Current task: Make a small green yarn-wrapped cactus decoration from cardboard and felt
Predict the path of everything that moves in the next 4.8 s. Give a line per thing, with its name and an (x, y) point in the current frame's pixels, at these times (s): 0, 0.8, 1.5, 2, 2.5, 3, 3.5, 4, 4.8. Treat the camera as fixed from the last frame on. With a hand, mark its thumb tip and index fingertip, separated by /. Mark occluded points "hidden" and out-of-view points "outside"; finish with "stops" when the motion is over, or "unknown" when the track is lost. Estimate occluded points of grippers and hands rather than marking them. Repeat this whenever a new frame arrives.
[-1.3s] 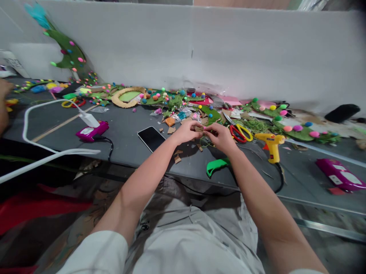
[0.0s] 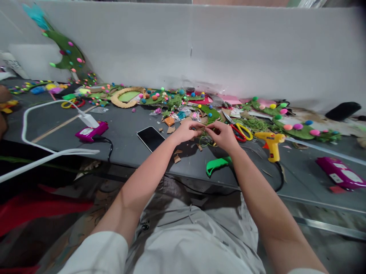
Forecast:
left hand: (202, 133)/(206, 127) (199, 127)/(200, 122) (201, 129)/(202, 122) (200, 125)/(198, 119) (201, 130)/(206, 125) (202, 130)/(206, 123) (201, 131)/(203, 127) (203, 133)/(206, 128) (201, 130)/(201, 126)
right hand: (206, 130)/(205, 130) (201, 134)/(200, 135) (205, 129)/(205, 130) (199, 134)/(197, 136) (205, 131)/(204, 131) (207, 128)/(206, 129) (202, 136)/(200, 137) (204, 130)/(205, 131) (203, 133)/(201, 134)

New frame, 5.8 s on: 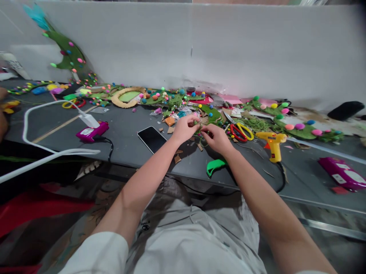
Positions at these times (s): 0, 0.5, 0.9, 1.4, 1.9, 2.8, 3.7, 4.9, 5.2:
right hand: (202, 133)/(200, 133) (207, 127)/(208, 129) (207, 126)/(207, 128) (204, 132)/(203, 133) (207, 125)/(210, 128) (206, 130)/(206, 131) (203, 133)/(203, 135) (204, 133)/(204, 133) (208, 127)/(208, 128)

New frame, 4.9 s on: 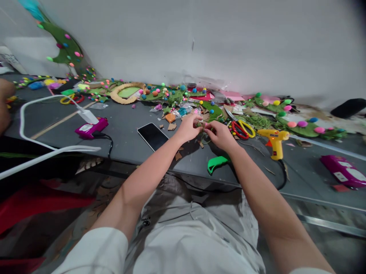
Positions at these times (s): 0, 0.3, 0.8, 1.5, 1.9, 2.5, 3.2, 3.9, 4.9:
small yarn-wrapped cardboard piece: (200, 124) (201, 121) (199, 121) (201, 118) (200, 123) (198, 116) (200, 121) (200, 125) (197, 119)
loose green yarn: (204, 137) (207, 134) (203, 135) (206, 132) (204, 136) (203, 129) (206, 134) (203, 138) (201, 130)
left hand: (203, 128)/(203, 121) (207, 126)/(206, 120) (202, 126)/(202, 117) (203, 120)/(200, 113) (203, 128)/(202, 118) (201, 120)/(199, 113) (205, 128)/(204, 119) (205, 130)/(203, 122) (201, 124)/(199, 118)

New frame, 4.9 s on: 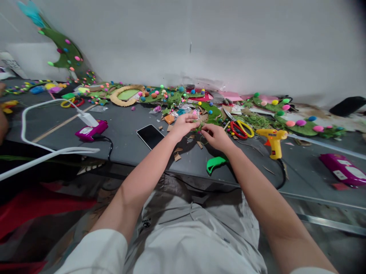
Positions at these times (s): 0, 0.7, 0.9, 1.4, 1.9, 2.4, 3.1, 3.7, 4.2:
left hand: (200, 124)/(198, 119) (204, 130)/(203, 125) (203, 129)/(204, 123) (199, 124)/(201, 117) (198, 119)/(198, 114) (201, 128)/(199, 122) (202, 123)/(198, 117) (203, 130)/(201, 122) (206, 129)/(204, 122)
right hand: (202, 132)/(202, 134) (204, 127)/(206, 129) (205, 124)/(208, 128) (211, 118)/(209, 129) (202, 126)/(202, 131) (202, 132)/(200, 134) (204, 127)/(203, 129) (202, 131)/(200, 131) (205, 124)/(208, 128)

